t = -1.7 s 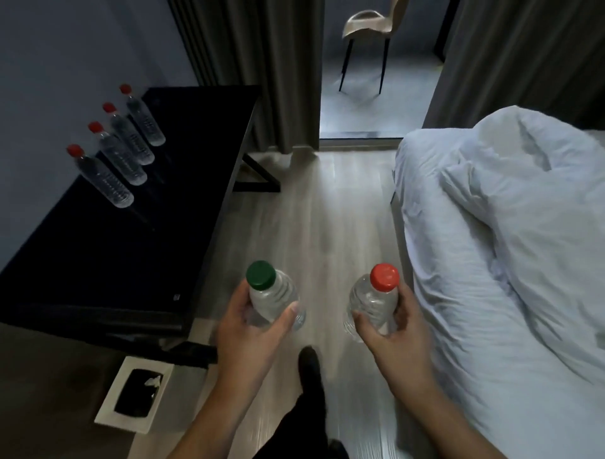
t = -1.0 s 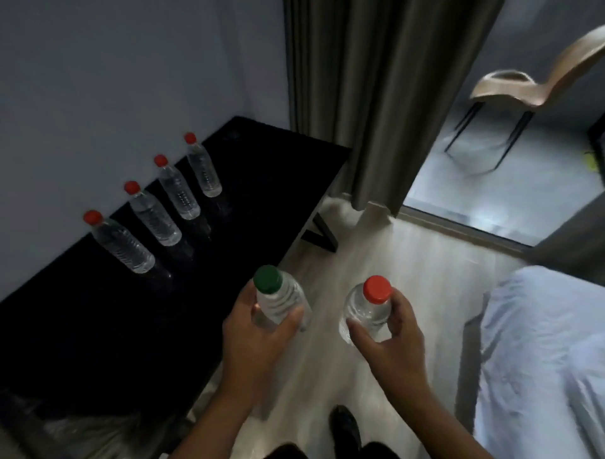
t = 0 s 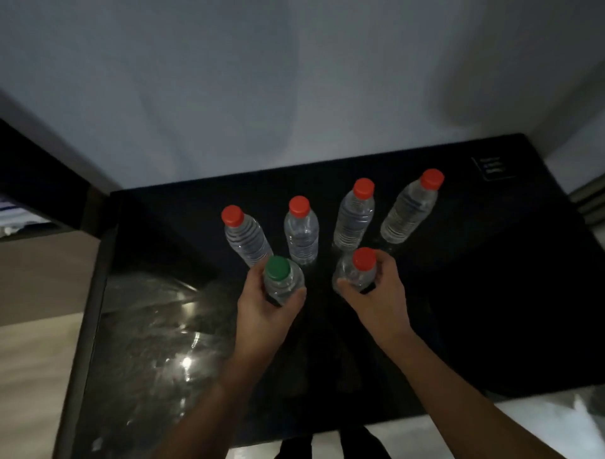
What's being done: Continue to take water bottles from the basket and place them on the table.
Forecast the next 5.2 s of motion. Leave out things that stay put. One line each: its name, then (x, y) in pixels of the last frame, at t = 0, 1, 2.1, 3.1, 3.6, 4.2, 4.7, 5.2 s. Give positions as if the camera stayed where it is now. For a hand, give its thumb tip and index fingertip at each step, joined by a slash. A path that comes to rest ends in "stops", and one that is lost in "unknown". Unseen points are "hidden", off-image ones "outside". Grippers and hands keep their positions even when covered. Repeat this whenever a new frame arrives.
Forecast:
green-capped water bottle: (283, 280) (174, 372) hidden hidden hidden hidden hidden hidden
red-capped water bottle: (355, 271) (239, 381) hidden hidden hidden hidden hidden hidden
left hand: (303, 292)/(280, 261) outside outside outside unknown
right hand: (339, 284)/(364, 253) (2, 432)/outside outside outside outside outside outside outside

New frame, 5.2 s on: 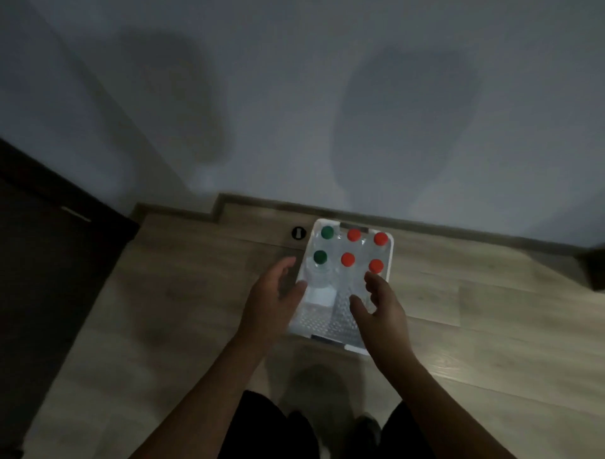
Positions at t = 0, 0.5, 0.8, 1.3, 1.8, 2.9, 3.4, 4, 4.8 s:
green-capped water bottle: (320, 268) (320, 268) (314, 270) (312, 273) (302, 178) hidden hidden hidden hidden
red-capped water bottle: (346, 270) (346, 270) (346, 270) (340, 271) (433, 172) hidden hidden hidden hidden
left hand: (307, 282)/(297, 257) (327, 276)/(317, 244) (325, 283)/(316, 249) (324, 285)/(319, 260) (331, 216)/(309, 164) unknown
right hand: (352, 297)/(368, 271) (341, 285)/(355, 260) (335, 283)/(350, 263) (330, 275)/(343, 259) (385, 214)/(462, 152) unknown

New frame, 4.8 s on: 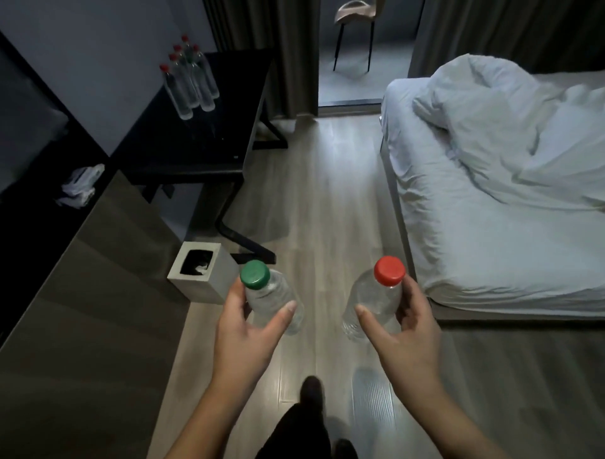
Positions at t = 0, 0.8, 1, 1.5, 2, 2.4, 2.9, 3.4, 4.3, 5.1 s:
green-capped water bottle: (270, 296) (314, 91) (317, 64) (279, 35) (228, 31) (193, 55) (185, 75) (191, 47) hidden hidden
red-capped water bottle: (374, 298) (360, 99) (359, 69) (308, 33) (243, 28) (209, 63) (198, 72) (197, 39) hidden hidden
left hand: (292, 307)/(268, 274) (323, 104)/(314, 90) (326, 78)/(317, 64) (289, 46)/(277, 33) (236, 43)/(219, 40) (203, 70)/(185, 69) (196, 90)/(179, 89) (201, 74)/(191, 69) (282, 162)/(278, 164) outside
right hand: (354, 310)/(385, 270) (350, 106)/(364, 87) (350, 76)/(362, 56) (304, 44)/(308, 22) (242, 40)/(237, 24) (212, 73)/(203, 65) (203, 80)/(190, 73) (194, 47)/(183, 49) (235, 155)/(221, 152) (208, 439)/outside

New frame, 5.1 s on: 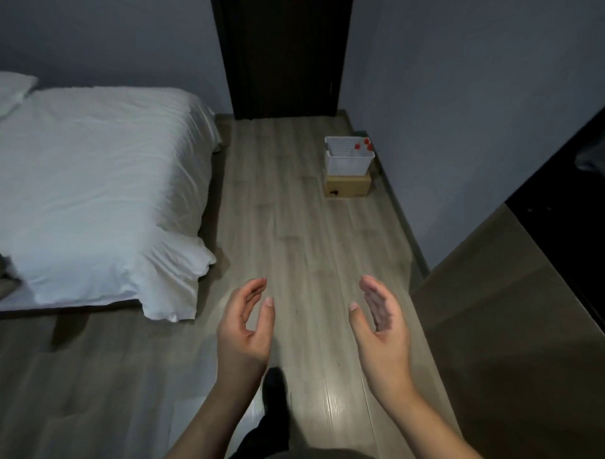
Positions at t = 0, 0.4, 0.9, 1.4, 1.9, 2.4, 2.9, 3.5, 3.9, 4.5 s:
left hand: (267, 298)/(265, 279) (256, 178)/(254, 164) (254, 80)/(254, 75) (264, 39)/(266, 33) (308, 20)/(310, 17) (343, 41)/(347, 43) (349, 131)/(353, 127) (347, 140)/(352, 136) (349, 142)/(355, 137) (358, 151)/(362, 141)
right hand: (349, 307)/(359, 279) (313, 189)/(320, 167) (301, 101)/(307, 82) (296, 56)/(302, 46) (330, 35)/(335, 23) (350, 67)/(359, 67) (347, 144)/(357, 147) (348, 151)/(359, 153) (350, 138)/(359, 141) (350, 136)/(359, 139)

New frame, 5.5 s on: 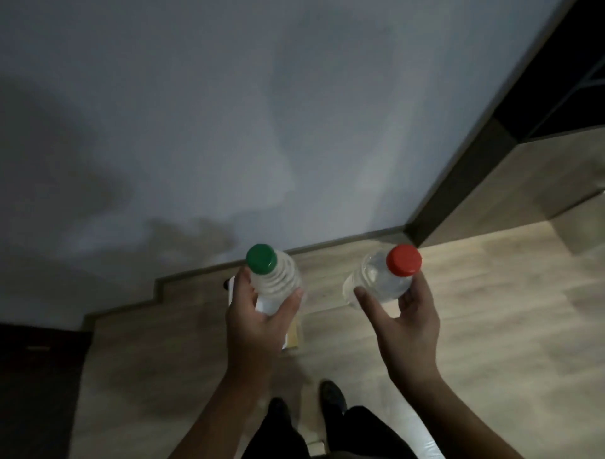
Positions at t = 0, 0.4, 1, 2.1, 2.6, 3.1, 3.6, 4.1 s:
green-capped water bottle: (274, 274) (374, 300) outside outside outside outside outside outside
red-capped water bottle: (382, 275) (515, 349) outside outside outside outside outside outside
left hand: (301, 293)/(271, 267) (398, 326)/(364, 283) outside outside outside outside outside outside
right hand: (355, 292)/(388, 259) (464, 349)/(522, 331) outside outside outside outside outside outside

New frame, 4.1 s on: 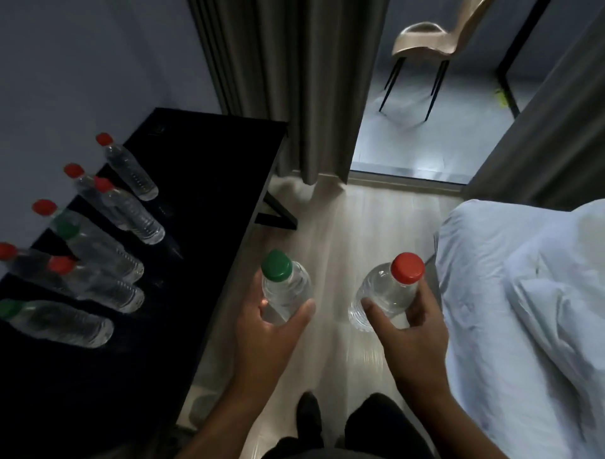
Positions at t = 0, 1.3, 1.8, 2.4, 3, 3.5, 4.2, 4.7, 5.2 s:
green-capped water bottle: (285, 285) (142, 143) (144, 133) (138, 127) hidden hidden hidden hidden hidden
red-capped water bottle: (386, 291) (177, 137) (168, 124) (157, 108) hidden hidden hidden hidden hidden
left hand: (311, 306)/(283, 272) (166, 163)/(139, 161) (163, 152)/(131, 165) (143, 264)/(119, 275) outside unknown
right hand: (360, 305)/(386, 272) (178, 148)/(172, 133) (167, 133)/(152, 117) (118, 200)/(84, 203) outside unknown

